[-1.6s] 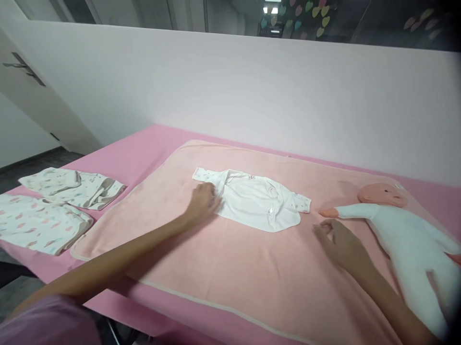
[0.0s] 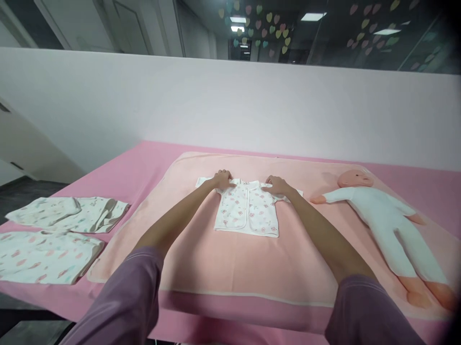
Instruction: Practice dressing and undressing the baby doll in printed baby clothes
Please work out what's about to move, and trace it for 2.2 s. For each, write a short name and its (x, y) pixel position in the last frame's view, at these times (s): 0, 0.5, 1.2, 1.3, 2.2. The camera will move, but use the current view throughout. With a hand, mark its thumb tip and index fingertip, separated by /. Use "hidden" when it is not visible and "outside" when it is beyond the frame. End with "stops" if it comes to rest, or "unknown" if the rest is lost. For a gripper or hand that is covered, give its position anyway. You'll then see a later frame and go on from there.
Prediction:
pink-print baby shirt: (248, 207) (248, 202) (255, 206) (254, 214) (252, 251)
left hand: (238, 186)/(231, 181) (239, 171)/(231, 174) (251, 165)/(235, 176) (258, 168)/(241, 181) (299, 232)/(268, 186)
right hand: (262, 189)/(266, 184) (269, 176)/(275, 181) (283, 166)/(288, 180) unknown

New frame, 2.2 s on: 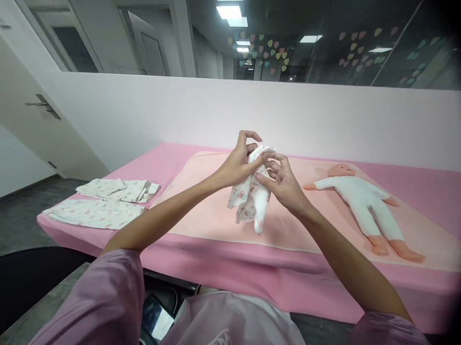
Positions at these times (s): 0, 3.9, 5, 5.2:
pink-print baby shirt: (254, 190) (100, 214) stops
green-print baby shirt: (107, 189) (108, 189) (241, 174) (252, 195)
left hand: (273, 155)/(261, 143) (118, 172)/(107, 176) (250, 153)/(245, 144) (244, 152)/(239, 141)
right hand: (257, 178)/(263, 161) (228, 233)/(228, 240) (243, 164)/(241, 157) (255, 166)/(258, 166)

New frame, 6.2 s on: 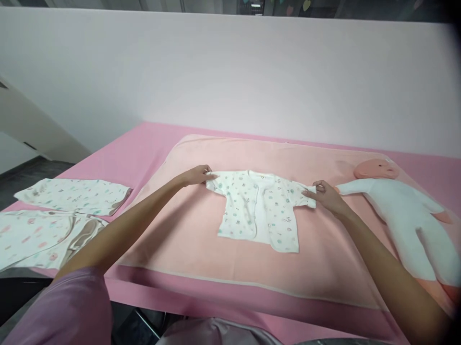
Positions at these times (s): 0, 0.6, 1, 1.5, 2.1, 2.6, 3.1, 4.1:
green-print baby shirt: (259, 208) (261, 200) (259, 202) (260, 202) (257, 203) (258, 201) (251, 199) (254, 199)
left hand: (220, 178)/(211, 177) (261, 187)/(252, 186) (257, 189)/(252, 189) (253, 174)/(247, 179) (235, 175)/(228, 177) (226, 182)/(226, 175) (225, 213)/(233, 201) (266, 188)/(259, 187)
right hand: (302, 193)/(311, 187) (251, 215)/(259, 221) (251, 218)/(261, 223) (255, 217)/(262, 222) (209, 216)/(204, 202) (223, 209)/(217, 193) (252, 209)/(252, 204) (256, 229)/(262, 228)

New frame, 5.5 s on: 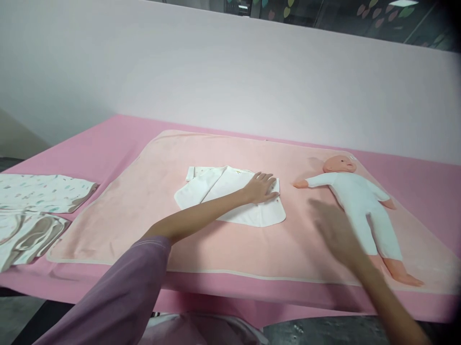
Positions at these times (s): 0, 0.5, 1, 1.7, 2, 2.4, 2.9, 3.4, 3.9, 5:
baby doll: (354, 195) (357, 198) (294, 187) (233, 193) (233, 199) (243, 194) (244, 191) (238, 192) (229, 185) (225, 191)
green-print baby shirt: (236, 192) (226, 199) (226, 199) (226, 199) (216, 197) (218, 201) (218, 199) (216, 201) (262, 206) (259, 208)
left hand: (279, 194)/(277, 180) (323, 186)/(314, 178) (260, 172)/(255, 168) (195, 189)/(201, 184) (205, 211)/(206, 210) (217, 188)/(212, 183) (208, 167)/(206, 172) (210, 165)/(207, 168) (215, 160)/(214, 163) (255, 178)/(246, 176)

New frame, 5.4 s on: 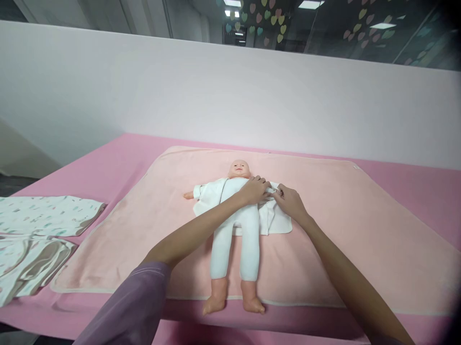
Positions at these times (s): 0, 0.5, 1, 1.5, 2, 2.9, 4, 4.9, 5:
baby doll: (238, 208) (240, 204) (237, 205) (237, 205) (239, 206) (240, 203) (240, 190) (234, 187) (234, 187)
green-print baby shirt: (269, 215) (266, 209) (237, 195) (238, 204) (240, 205) (240, 203) (241, 187) (231, 187) (231, 187)
green-print baby pants: (49, 215) (49, 215) (49, 215) (49, 215) (49, 215) (49, 215) (49, 215) (32, 215) (29, 216)
left hand: (270, 194)/(266, 192) (225, 192)/(222, 186) (227, 220)/(229, 216) (213, 233)/(216, 228) (208, 197)/(205, 187) (216, 223)/(217, 220) (213, 180)/(210, 174) (113, 210)/(86, 203) (97, 215)/(67, 217)
right hand: (277, 194)/(282, 198) (274, 211)/(281, 212) (245, 221)/(246, 224) (261, 236)/(261, 235) (270, 198)/(269, 194) (263, 231)/(266, 230) (270, 183)/(268, 176) (282, 316)/(272, 314) (274, 326)/(264, 327)

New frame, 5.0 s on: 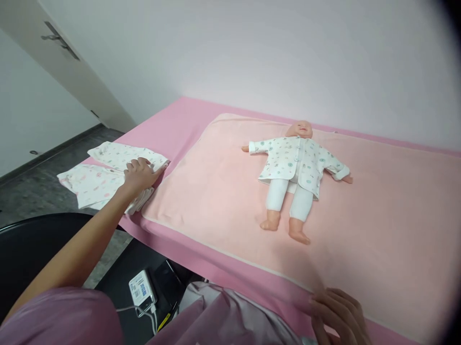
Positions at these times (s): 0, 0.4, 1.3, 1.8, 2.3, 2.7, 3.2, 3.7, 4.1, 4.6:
green-print baby pants: (124, 157) (146, 148) outside hidden hidden (379, 153) (349, 149) (360, 161) (378, 160) (376, 172)
left hand: (166, 167)/(147, 164) (157, 159)/(148, 153) outside/(272, 337) unknown
right hand: (320, 314)/(313, 312) (289, 316)/(289, 304) outside outside outside/(422, 195) (392, 144)/(366, 154) (362, 141)/(332, 147) (343, 156)/(323, 151) (359, 152)/(337, 145) (357, 168)/(328, 152)

